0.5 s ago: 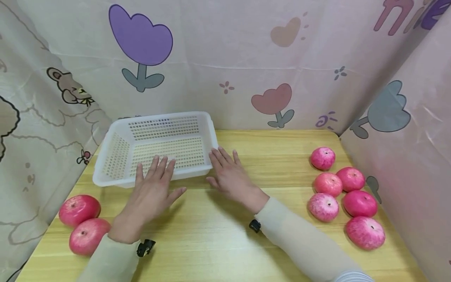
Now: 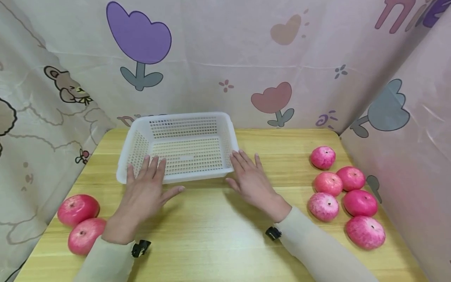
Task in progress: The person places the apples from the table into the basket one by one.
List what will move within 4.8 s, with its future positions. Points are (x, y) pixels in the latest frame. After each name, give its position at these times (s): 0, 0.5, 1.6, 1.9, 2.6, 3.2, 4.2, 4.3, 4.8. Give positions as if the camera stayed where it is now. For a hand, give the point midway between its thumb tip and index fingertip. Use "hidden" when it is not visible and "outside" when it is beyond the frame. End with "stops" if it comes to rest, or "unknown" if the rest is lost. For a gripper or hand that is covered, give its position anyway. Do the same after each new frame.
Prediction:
white plastic basket: (180, 149) (200, 150) (226, 153) (229, 154) stops
left hand: (167, 173) (161, 168) (188, 175) (192, 175) (187, 168) (185, 167) (155, 174) (143, 175) (93, 194)
right hand: (225, 168) (242, 172) (261, 165) (266, 165) (267, 164) unknown

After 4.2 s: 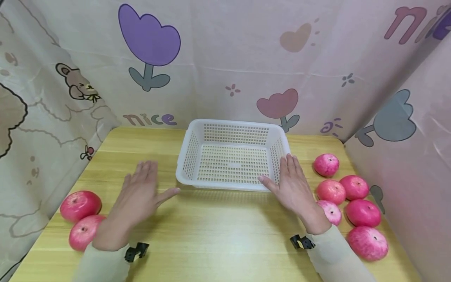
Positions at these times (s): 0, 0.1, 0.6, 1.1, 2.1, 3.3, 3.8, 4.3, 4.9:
deep red apple: (81, 206) (81, 206) (82, 205) (84, 204) (118, 186) (138, 179) (140, 175) (153, 154) (199, 137)
left hand: (159, 174) (148, 174) (98, 191) (86, 200) (116, 183) (133, 177) (137, 173) (148, 152) (193, 137)

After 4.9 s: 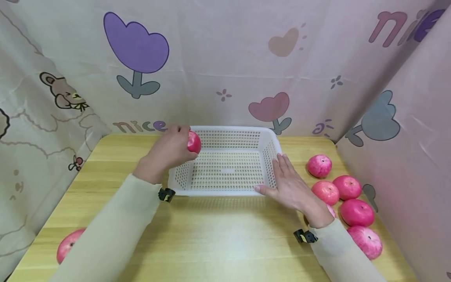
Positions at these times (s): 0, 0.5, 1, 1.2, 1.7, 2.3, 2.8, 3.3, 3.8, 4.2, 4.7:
deep red apple: (190, 143) (201, 147) (200, 153) stops
left hand: (185, 143) (198, 146) (198, 149) (198, 151) (199, 150) (200, 156) (200, 150) (198, 153) (198, 154) (198, 153) (199, 150)

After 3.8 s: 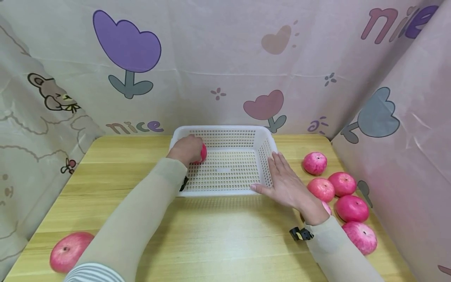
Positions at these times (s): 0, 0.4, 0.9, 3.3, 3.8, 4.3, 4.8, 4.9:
pinkish red apple: (73, 251) (73, 251) (73, 251) (90, 235) (102, 216) (107, 207) (114, 199) (117, 192)
left hand: (193, 154) (193, 153) (194, 150) (91, 232) (100, 207) (100, 204) (108, 196) (112, 193)

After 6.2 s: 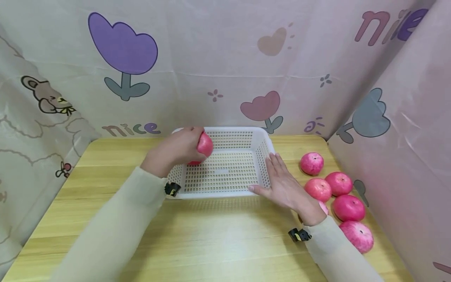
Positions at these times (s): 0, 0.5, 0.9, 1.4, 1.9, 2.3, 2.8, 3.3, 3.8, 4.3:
pinkish red apple: (202, 145) (216, 151) (218, 152) stops
left hand: (198, 145) (215, 151) (216, 153) (218, 154) (218, 153) (218, 151) stops

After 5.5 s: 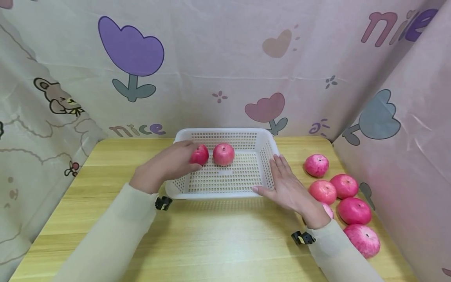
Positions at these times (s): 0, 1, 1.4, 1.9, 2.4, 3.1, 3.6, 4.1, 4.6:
left hand: (197, 159) (177, 172) (178, 176) (181, 179) (183, 180) unknown

